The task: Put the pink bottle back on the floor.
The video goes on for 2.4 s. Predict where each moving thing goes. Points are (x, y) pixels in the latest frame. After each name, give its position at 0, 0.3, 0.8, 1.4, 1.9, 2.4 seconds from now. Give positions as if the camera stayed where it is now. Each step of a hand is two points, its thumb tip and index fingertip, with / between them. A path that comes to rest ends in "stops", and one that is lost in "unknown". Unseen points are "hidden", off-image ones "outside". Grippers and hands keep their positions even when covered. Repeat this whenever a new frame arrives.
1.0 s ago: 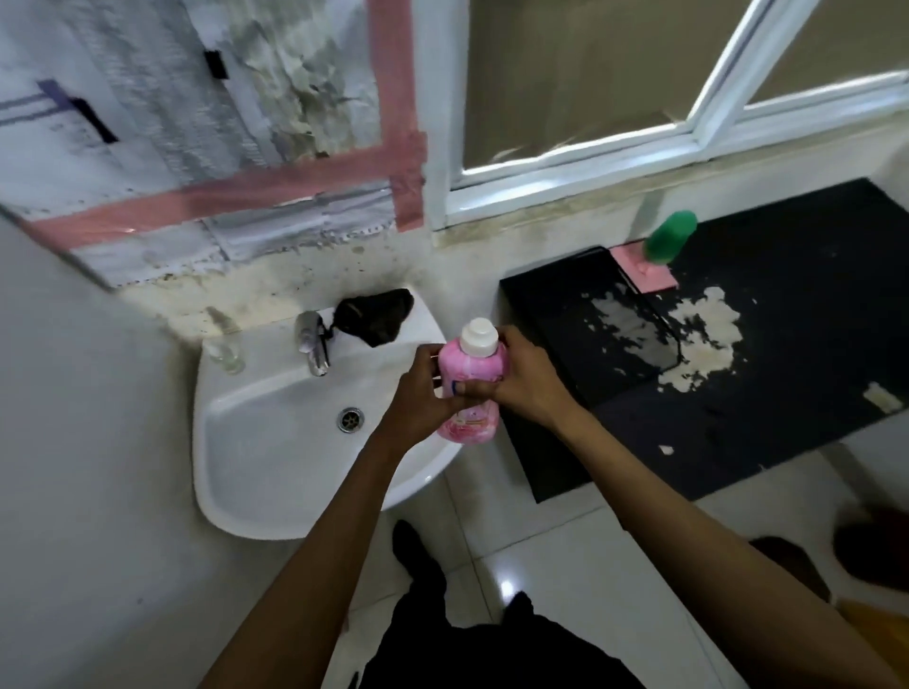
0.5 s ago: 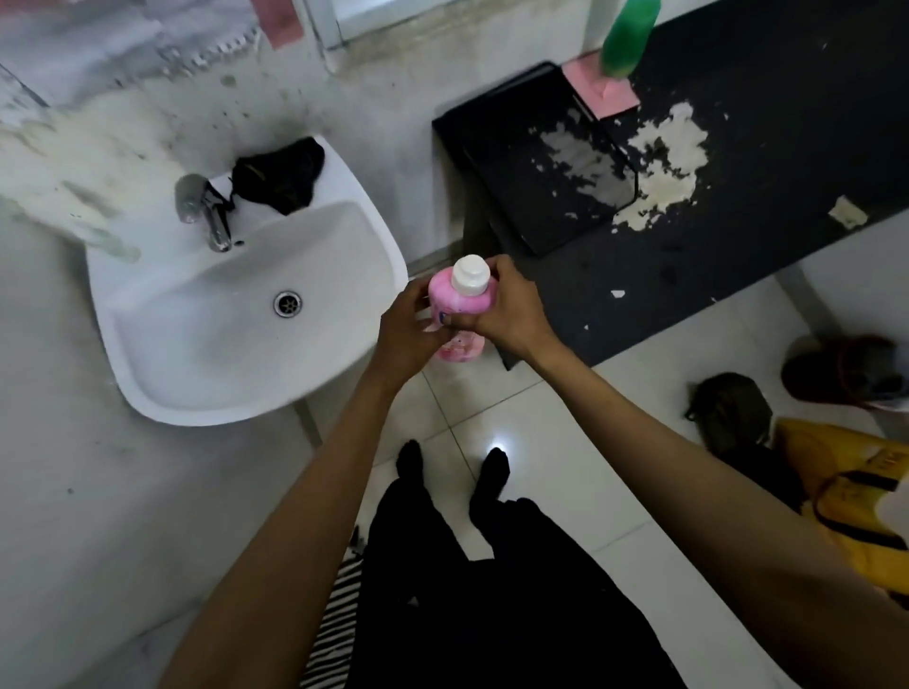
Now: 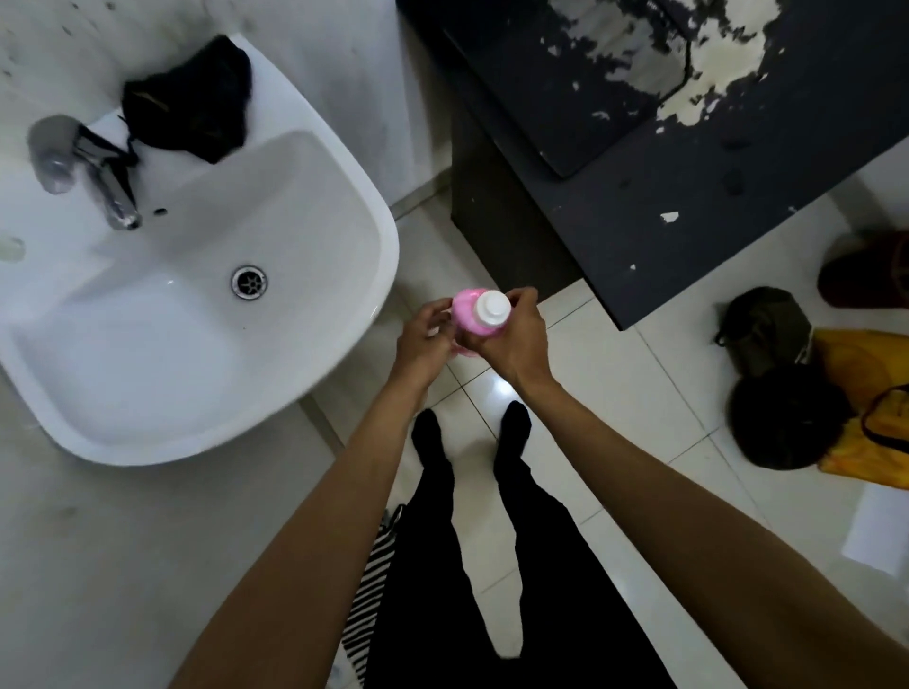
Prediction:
pink bottle with white cap: (477, 317) (485, 327) (490, 331) (488, 293) (489, 280) (487, 281)
left hand: (459, 322)/(458, 305) (468, 327)/(471, 315) (477, 329)/(479, 323) (481, 294)/(477, 289) (479, 283)/(479, 284) (479, 283)/(478, 283)
right hand: (453, 333)/(503, 302) (465, 336)/(503, 319) (476, 335)/(496, 323) (478, 302)/(494, 288) (479, 289)/(495, 280) (481, 295)/(502, 290)

